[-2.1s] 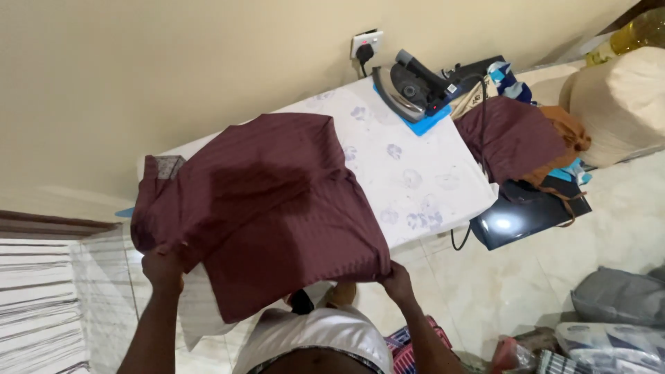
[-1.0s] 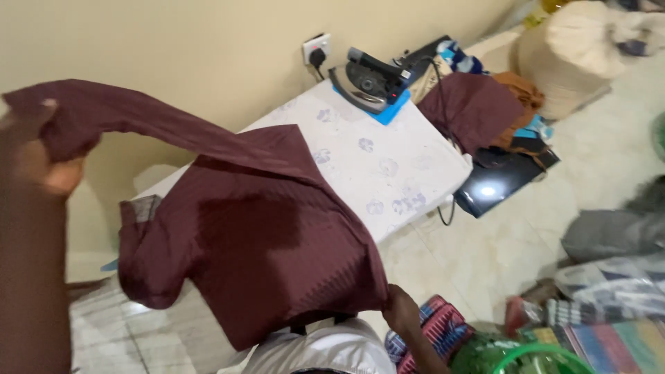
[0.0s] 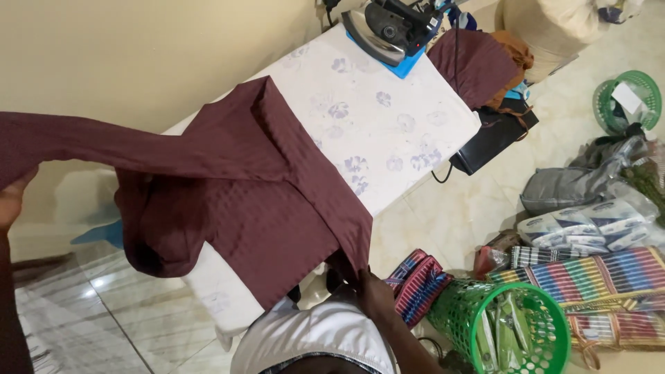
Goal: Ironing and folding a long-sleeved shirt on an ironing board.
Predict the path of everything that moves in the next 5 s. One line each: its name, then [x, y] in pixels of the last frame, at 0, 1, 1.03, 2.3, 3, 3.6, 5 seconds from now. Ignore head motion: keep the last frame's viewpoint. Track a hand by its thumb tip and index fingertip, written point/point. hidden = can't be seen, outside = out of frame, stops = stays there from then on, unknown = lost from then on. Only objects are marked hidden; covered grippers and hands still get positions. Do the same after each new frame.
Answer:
maroon striped long-sleeved shirt: [255, 192] [258, 184] [258, 186] [267, 191] [288, 174] [298, 157] [285, 179]
left hand: [39, 163]/[51, 176] [24, 194]/outside [32, 196]/outside [273, 77]/[272, 81] [287, 59]/[287, 62] [322, 94]/[314, 60] [100, 193]/[89, 202]
right hand: [355, 287]/[361, 278] [357, 272]/[364, 268] [359, 269]/[366, 264] [370, 249]/[363, 246] [380, 225]/[377, 223] [401, 227]/[400, 212] [351, 207]/[352, 169]

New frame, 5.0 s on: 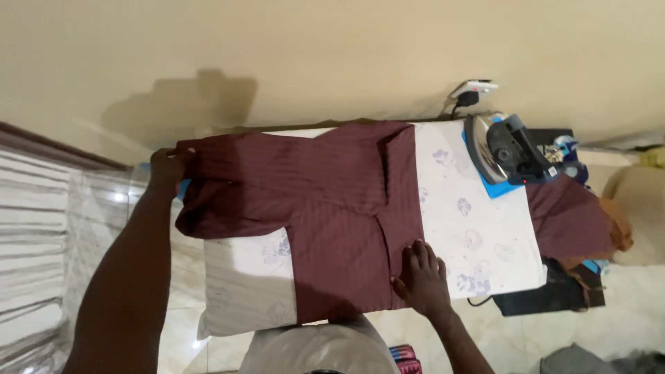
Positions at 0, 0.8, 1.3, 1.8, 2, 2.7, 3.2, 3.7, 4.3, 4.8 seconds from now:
maroon striped long-sleeved shirt: [338, 213] [337, 231] [362, 231] [343, 211] [354, 214] [356, 211] [351, 215] [347, 224] [356, 222] [345, 223]
left hand: [192, 150]/[178, 151] [189, 214]/[177, 200] outside unknown
right hand: [393, 280]/[411, 246] [417, 154]/[397, 166] [415, 126]/[394, 145] [399, 126]/[398, 130] [400, 128]/[398, 128] [400, 128]/[400, 132] [395, 135]/[401, 143] [418, 217]/[423, 212] [406, 315]/[407, 303] [400, 311]/[402, 310]

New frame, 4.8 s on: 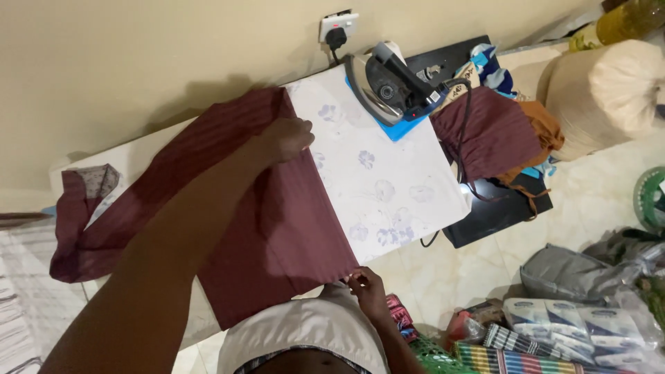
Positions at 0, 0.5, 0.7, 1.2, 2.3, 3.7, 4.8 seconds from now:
maroon striped long-sleeved shirt: [265, 208] [270, 209] [267, 207] [245, 196] stops
black and silver electric iron: [389, 85] [389, 85] [389, 85] [389, 85] [320, 219] [275, 268] [251, 262]
left hand: [305, 144]/[302, 144] [310, 144]/[304, 145] [311, 143]/[304, 144] [303, 188]/[300, 179] [264, 249]/[243, 238] [222, 245]/[208, 231] [212, 241]/[198, 228]
right hand: [348, 278]/[350, 276] [351, 280]/[355, 282] [350, 284]/[353, 280] [405, 150]/[408, 140] [325, 187]/[328, 200] [291, 254]/[297, 244] [261, 252]/[281, 254]

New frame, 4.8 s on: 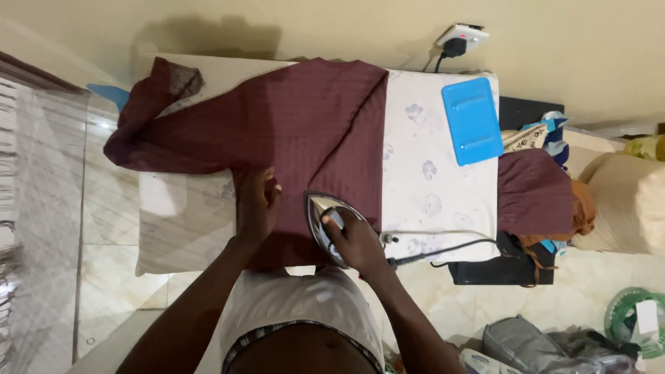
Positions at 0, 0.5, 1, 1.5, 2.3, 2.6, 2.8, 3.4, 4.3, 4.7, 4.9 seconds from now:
black and silver electric iron: [336, 229] [364, 252] [357, 205] [367, 159] [364, 232] [367, 206] [372, 189] [358, 251] [368, 242] [372, 186] [376, 141]
left hand: [278, 187]/[272, 170] [318, 193]/[313, 172] [316, 189]/[311, 172] [318, 196]/[316, 176] [327, 180]/[320, 163] [327, 167]/[324, 164] [320, 163]/[322, 166] [319, 161]/[319, 160] [330, 150]/[320, 150] stops
right hand: [327, 219]/[337, 227] [355, 246]/[363, 240] [364, 189]/[357, 206] [386, 126]/[376, 150] [375, 214]/[370, 220] [381, 188]/[376, 200] [385, 163]/[378, 185] [349, 250]/[346, 245] [367, 229]/[363, 230] [386, 165]/[374, 185] [392, 112]/[383, 132]

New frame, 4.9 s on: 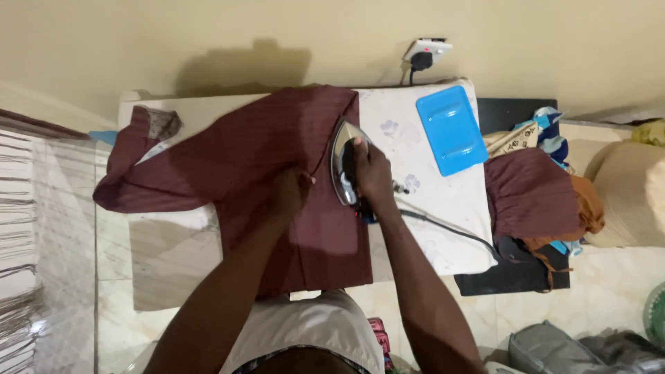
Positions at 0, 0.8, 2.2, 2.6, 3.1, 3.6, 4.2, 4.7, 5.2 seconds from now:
black and silver electric iron: [351, 166] [350, 152] [348, 191] [357, 267] [302, 251] [374, 281] [454, 228] [466, 138] [464, 138]
left hand: [313, 178]/[308, 179] [314, 178]/[308, 180] [312, 183]/[306, 184] [310, 182]/[304, 185] [306, 180]/[300, 180] [304, 178]/[298, 176] [294, 244]/[289, 229] [262, 272]/[263, 263] [294, 297]/[292, 293]
right hand: [361, 137]/[358, 156] [359, 117]/[364, 139] [345, 162]/[345, 177] [343, 264]/[344, 262] [277, 258]/[282, 240] [362, 291]/[363, 279] [478, 201]/[471, 227] [477, 99]/[472, 124] [478, 157]/[481, 160]

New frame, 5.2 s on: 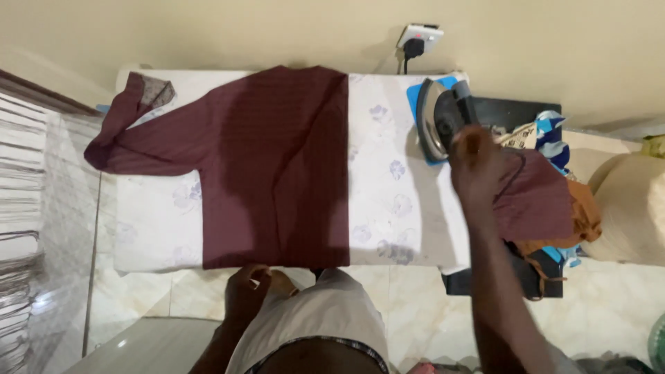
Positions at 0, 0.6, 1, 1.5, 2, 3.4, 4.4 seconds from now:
maroon striped long-sleeved shirt: [274, 164] [282, 157] [288, 157] [289, 157] [276, 165] [279, 169] [284, 169]
left hand: [266, 271]/[265, 268] [306, 273]/[297, 261] [306, 306]/[306, 294] [308, 316]/[310, 307] [312, 356]/[303, 325] [313, 98]/[317, 86] [284, 215]/[281, 205]
right hand: [454, 139]/[458, 143] [329, 272]/[335, 258] [327, 300]/[325, 292] [324, 330]/[328, 308] [336, 316]/[342, 306] [362, 228]/[366, 224] [462, 105]/[463, 114]

